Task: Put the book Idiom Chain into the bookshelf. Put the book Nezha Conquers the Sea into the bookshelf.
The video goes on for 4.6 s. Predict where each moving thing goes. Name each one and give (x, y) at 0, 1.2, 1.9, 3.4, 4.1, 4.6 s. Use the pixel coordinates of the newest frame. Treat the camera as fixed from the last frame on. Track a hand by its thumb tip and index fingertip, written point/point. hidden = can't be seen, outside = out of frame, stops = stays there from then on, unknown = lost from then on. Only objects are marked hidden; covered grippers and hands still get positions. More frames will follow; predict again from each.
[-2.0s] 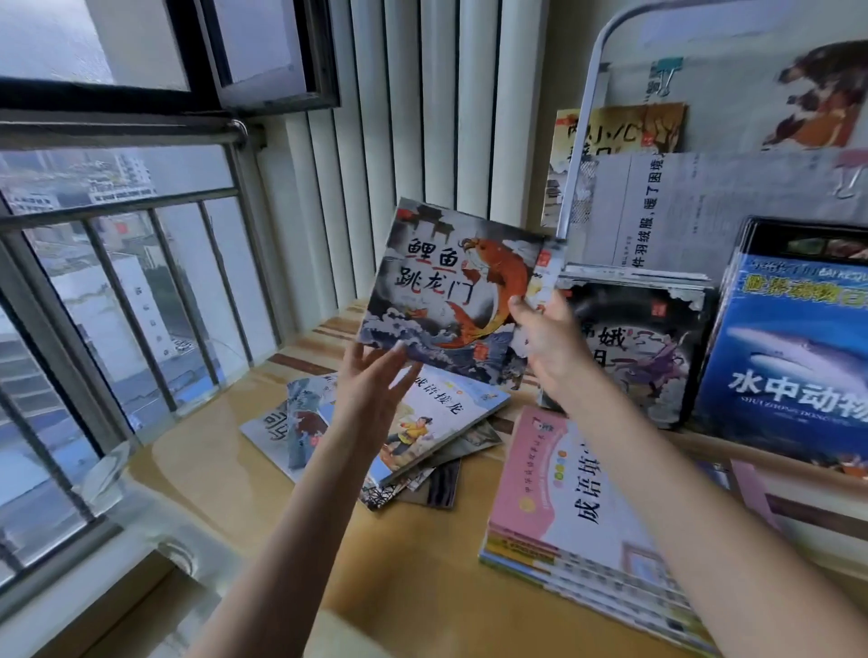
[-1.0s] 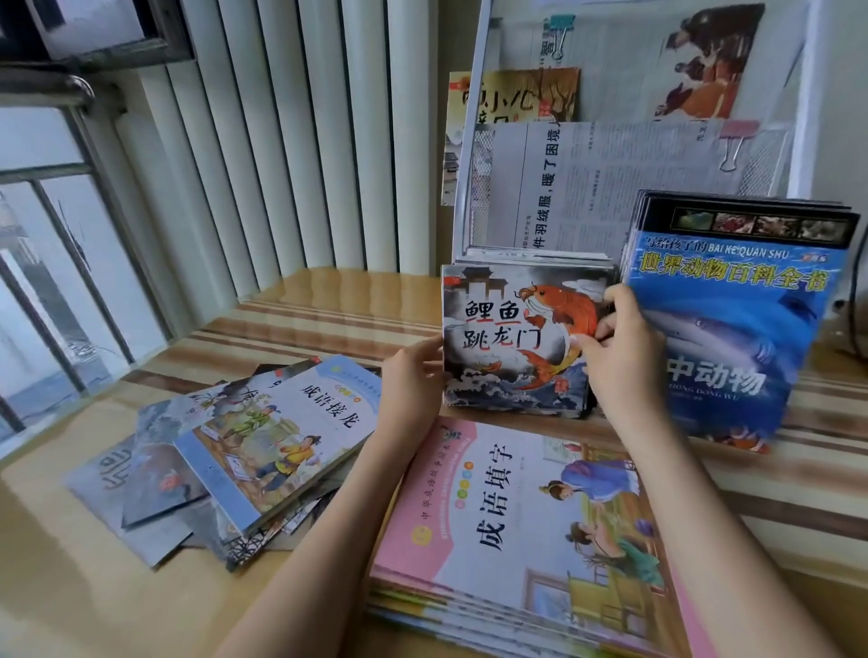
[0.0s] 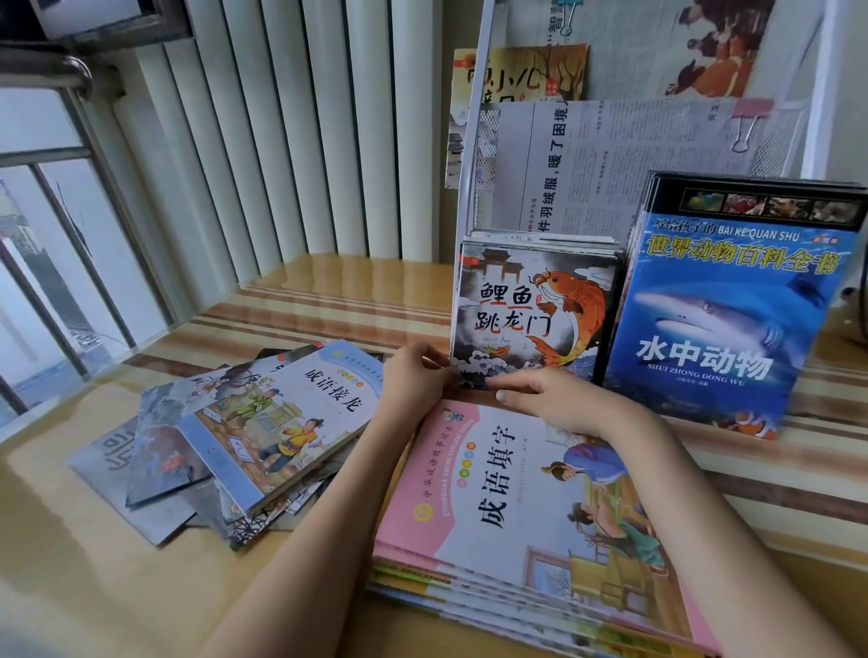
blue Idiom Chain book: (287, 419) (273, 347) (540, 464) (555, 475) stops
Nezha Conquers the Sea book: (163, 450) (163, 450) (163, 450) (279, 420) (262, 392) (258, 377)
left hand: (454, 367)/(446, 365) (251, 289)/(217, 336) (419, 433)/(417, 413) (214, 389)/(203, 375) (194, 380)/(177, 358) (163, 358)/(179, 348)
right hand: (491, 394)/(479, 378) (408, 384)/(405, 349) (590, 394)/(572, 387) (338, 357)/(364, 349) (311, 363)/(350, 330) (339, 329)/(337, 291)

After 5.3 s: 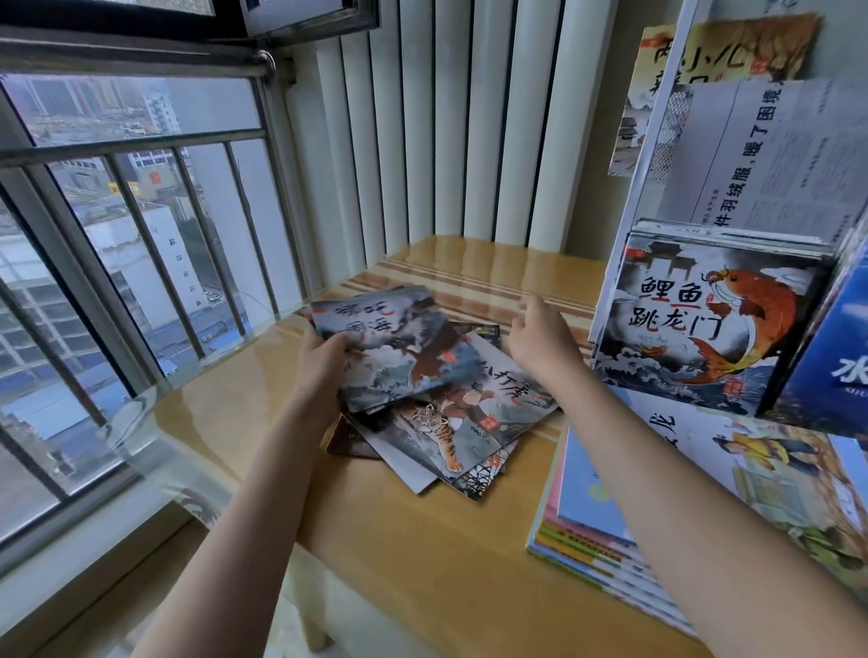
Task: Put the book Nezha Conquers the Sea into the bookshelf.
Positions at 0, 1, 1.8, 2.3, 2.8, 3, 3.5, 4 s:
Nezha Conquers the Sea book: (393, 346) (431, 344) (370, 344) (389, 343) (399, 348) (424, 370) (372, 342) (404, 351)
picture book with tiger cover: (468, 414) (495, 417) (410, 297) (438, 271) (410, 245) (458, 272) (427, 264) (399, 256)
Golden Axe and Silver Axe book: (481, 476) (481, 476) (465, 435) (489, 397) (521, 358) (532, 416) (417, 410) (497, 411)
gray Sima Guang picture book: (407, 467) (407, 467) (407, 467) (407, 467) (407, 467) (407, 467) (449, 454) (441, 445)
left hand: (358, 342)/(356, 327) (397, 343)/(381, 310) (373, 336)/(354, 326) (373, 344)/(367, 332) (374, 345)/(371, 329) (403, 359)/(405, 343) (349, 326)/(347, 334) (378, 339)/(373, 332)
right hand: (516, 312)/(525, 299) (505, 291)/(488, 280) (465, 389)/(491, 348) (492, 327)/(500, 307) (533, 271)/(506, 252) (490, 275)/(469, 246) (478, 394)/(509, 384) (496, 343)/(486, 330)

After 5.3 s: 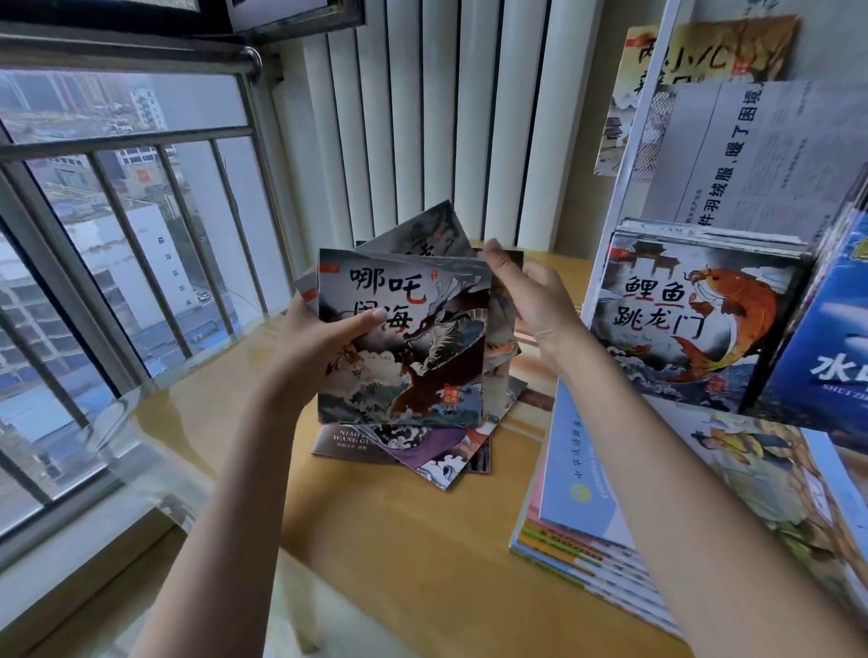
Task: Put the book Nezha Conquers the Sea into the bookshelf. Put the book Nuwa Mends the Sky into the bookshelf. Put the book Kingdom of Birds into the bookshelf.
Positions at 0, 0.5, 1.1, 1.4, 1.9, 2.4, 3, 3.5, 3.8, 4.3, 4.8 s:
blue Idiom Chain book: (705, 486) (705, 486) (705, 486) (705, 486) (705, 486) (705, 486) (705, 486) (705, 486) (705, 486) (714, 499) (743, 496)
Nezha Conquers the Sea book: (404, 339) (428, 316) (510, 249) (714, 289) (699, 322) (702, 328) (702, 328) hidden hidden hidden hidden
Nuwa Mends the Sky book: (437, 448) (437, 448) (437, 448) (437, 448) (437, 448) (433, 416) (484, 311) (705, 316) (699, 315) (703, 324) (693, 326)
Kingdom of Birds book: (355, 442) (355, 442) (355, 442) (355, 442) (355, 442) (355, 442) (355, 442) (355, 442) (355, 442) (355, 442) (425, 397)
left hand: (388, 318)/(369, 290) (418, 295)/(360, 242) (454, 273)/(429, 233) (630, 303)/(590, 242) (590, 340)/(578, 263) (393, 355)/(372, 341) (427, 286)/(425, 281) (600, 343)/(591, 268) (616, 369)/(582, 328) (597, 350)/(555, 322) (396, 374)/(370, 358)
right hand: (481, 245)/(479, 284) (463, 268)/(475, 239) (531, 239)/(577, 209) (730, 275)/(829, 237) (722, 344)/(741, 324) (469, 381)/(504, 344) (508, 289)/(562, 219) (712, 334)/(775, 259) (697, 351)/(738, 352) (620, 381)/(630, 379) (462, 384)/(488, 356)

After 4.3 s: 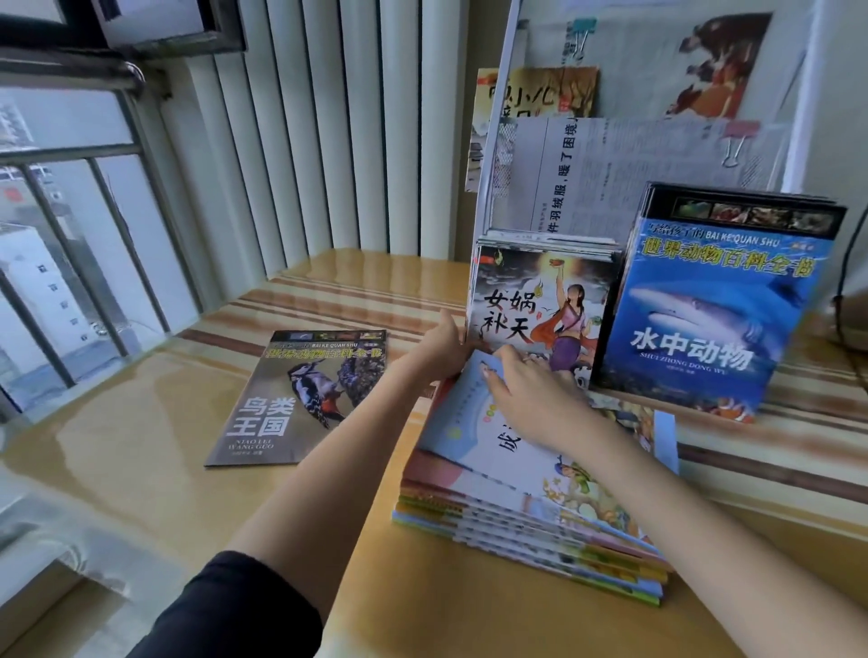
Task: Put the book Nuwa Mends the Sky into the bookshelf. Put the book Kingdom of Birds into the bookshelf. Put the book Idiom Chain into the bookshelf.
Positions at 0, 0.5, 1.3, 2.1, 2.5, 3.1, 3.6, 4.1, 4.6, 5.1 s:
blue Idiom Chain book: (542, 448) (556, 440) (556, 440) (556, 440) (556, 440) (556, 440) (556, 440) (550, 460) (547, 480) (573, 429)
Kingdom of Birds book: (305, 393) (315, 397) (284, 313) (718, 309) (708, 303) stops
stack of idiom books with pink cover: (522, 522) (522, 522) (522, 522) (522, 522) (522, 522) (522, 522) (522, 522) (566, 546) (545, 558) (520, 272)
left hand: (476, 343)/(443, 321) (297, 383)/(273, 371) (233, 260)/(237, 271) (635, 361)/(616, 284) (630, 352)/(630, 282) (645, 356)/(628, 282) (616, 331)/(631, 298) (565, 574)/(569, 428) (561, 589)/(572, 489) (508, 453)/(411, 336)
right hand: (486, 365)/(499, 364) (356, 384)/(384, 357) (365, 302)/(361, 306) (740, 355)/(796, 329) (710, 354)/(781, 331) (663, 380)/(785, 320) (688, 356)/(675, 337) (487, 375)/(517, 401) (490, 376)/(513, 373) (555, 310)/(550, 322)

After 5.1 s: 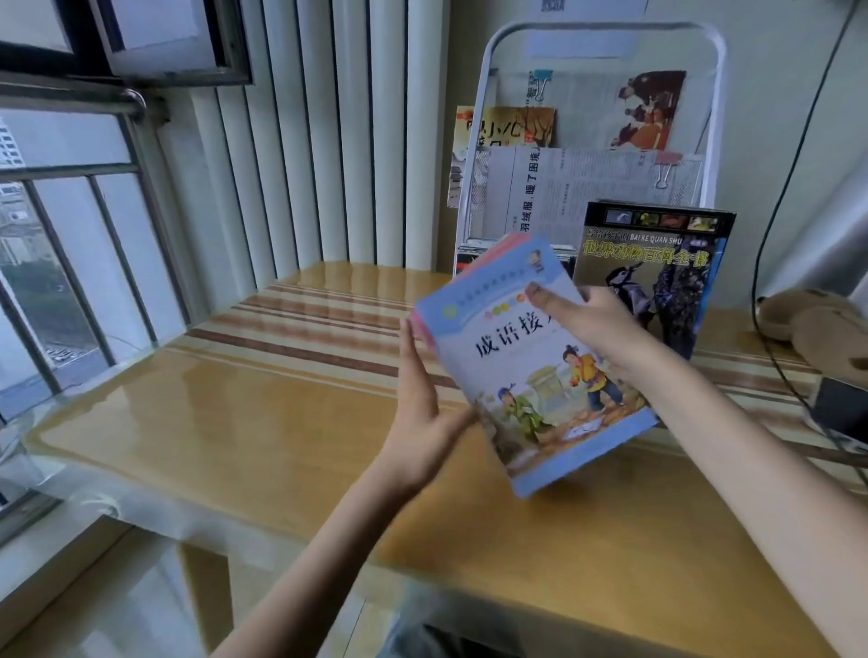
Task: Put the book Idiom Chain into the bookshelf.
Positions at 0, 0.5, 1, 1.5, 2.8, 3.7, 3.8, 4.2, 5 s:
blue Idiom Chain book: (536, 366) (509, 363) (341, 377) (323, 393) stops
stack of idiom books with pink cover: (495, 258) (518, 258) (312, 455) (326, 467) stops
left hand: (489, 398)/(409, 315) (494, 343)/(463, 317) (357, 323)/(296, 338) (394, 295)/(342, 275) (500, 298)/(483, 318) (502, 303)/(473, 307) (498, 305)/(472, 304) (496, 316)/(492, 304) (501, 291)/(472, 242)
right hand: (523, 290)/(520, 304) (526, 363)/(530, 343) (375, 346)/(375, 375) (479, 304)/(486, 335) (517, 322)/(558, 295) (517, 326)/(553, 297) (516, 326)/(553, 296) (520, 324)/(558, 297) (574, 271)/(569, 263)

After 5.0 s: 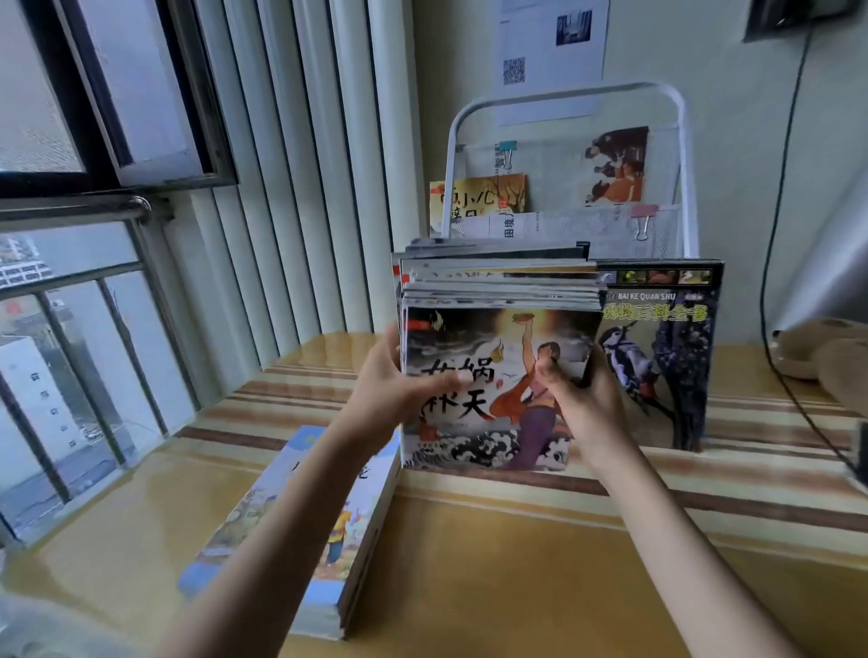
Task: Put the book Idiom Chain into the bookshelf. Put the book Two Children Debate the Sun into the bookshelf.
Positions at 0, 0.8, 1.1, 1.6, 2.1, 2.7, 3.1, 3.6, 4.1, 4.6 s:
Nuwa Mends the Sky book: (495, 389) (516, 515) (518, 484) (528, 527) (514, 523) stops
Kingdom of Birds book: (654, 355) (654, 355) (654, 355) (654, 355) (654, 355) (636, 351) (646, 348) (742, 467) (812, 640) outside
left hand: (472, 387)/(442, 329) (497, 473)/(437, 384) (488, 454)/(460, 436) (480, 482)/(463, 498) (478, 476)/(458, 446) (618, 377)/(596, 380) (633, 369)/(598, 362) (684, 436)/(672, 466) (702, 579)/(655, 527) (714, 514)/(694, 477)
right hand: (545, 362)/(547, 342) (552, 484)/(549, 442) (547, 450)/(564, 482) (545, 482)/(565, 535) (556, 449)/(611, 428) (659, 367)/(680, 381) (679, 367)/(695, 382) (785, 445)/(826, 500) (851, 617)/outside (680, 420)/(721, 466)

